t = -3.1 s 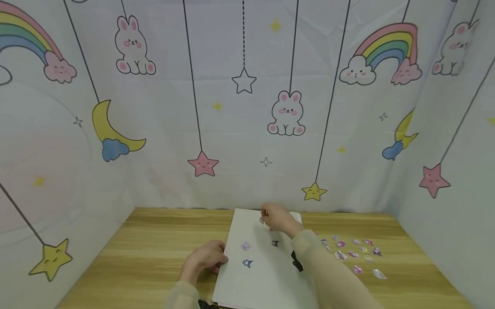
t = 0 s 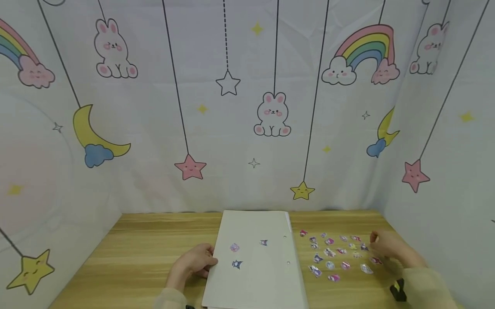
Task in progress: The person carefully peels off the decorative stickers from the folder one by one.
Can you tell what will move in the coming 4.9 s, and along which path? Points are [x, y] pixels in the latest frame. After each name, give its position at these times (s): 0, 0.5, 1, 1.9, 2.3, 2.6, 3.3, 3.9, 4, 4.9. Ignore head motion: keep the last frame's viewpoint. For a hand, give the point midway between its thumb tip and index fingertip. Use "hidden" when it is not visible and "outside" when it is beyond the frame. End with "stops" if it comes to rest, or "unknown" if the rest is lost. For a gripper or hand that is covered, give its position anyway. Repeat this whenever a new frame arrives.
dark purple character sticker: [264, 243] [264, 243] [264, 243] [264, 243] [263, 244] [263, 244] [263, 243] [263, 242] [263, 241] [296, 222]

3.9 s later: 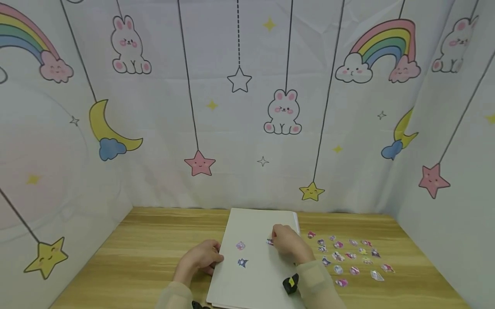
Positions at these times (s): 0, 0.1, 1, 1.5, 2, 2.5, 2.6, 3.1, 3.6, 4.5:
dark purple character sticker: [270, 242] [270, 241] [304, 224] [333, 234] [369, 275] [366, 284] stops
right hand: [269, 237] [269, 237] [306, 222] [331, 231] [362, 266] [360, 276] [359, 276] [357, 276] [350, 263] [265, 236]

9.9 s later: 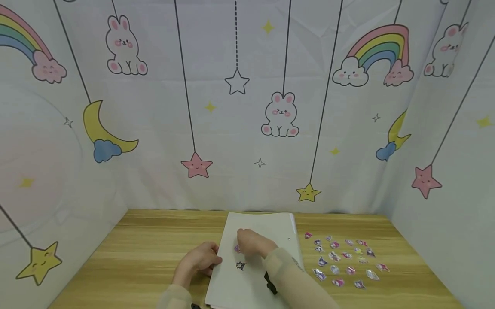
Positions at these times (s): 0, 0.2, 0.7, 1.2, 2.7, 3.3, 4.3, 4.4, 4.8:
pale lilac sticker: [237, 249] [238, 248] [246, 242] [287, 224] [372, 272] [378, 286] stops
right hand: [236, 241] [236, 241] [245, 235] [283, 219] [364, 263] [370, 276] [371, 275] [369, 271] [330, 252]

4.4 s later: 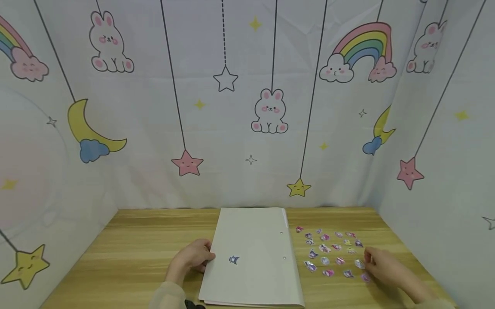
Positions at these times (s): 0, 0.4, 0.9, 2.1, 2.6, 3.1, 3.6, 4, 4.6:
dark blue character sticker: [234, 259] [234, 259] [234, 259] [233, 260] [233, 260] [233, 260] [234, 257] [241, 250] [265, 238]
right hand: [358, 262] [320, 245] [265, 234] [231, 253] [230, 255] [230, 255] [232, 251] [239, 245] [262, 235]

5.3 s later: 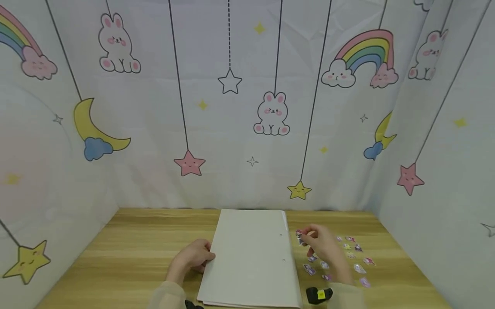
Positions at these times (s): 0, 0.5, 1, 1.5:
dark blue character sticker: [300, 238] [320, 248] [302, 250] [299, 251]
right hand: [295, 235] [313, 244] [297, 246] [295, 247]

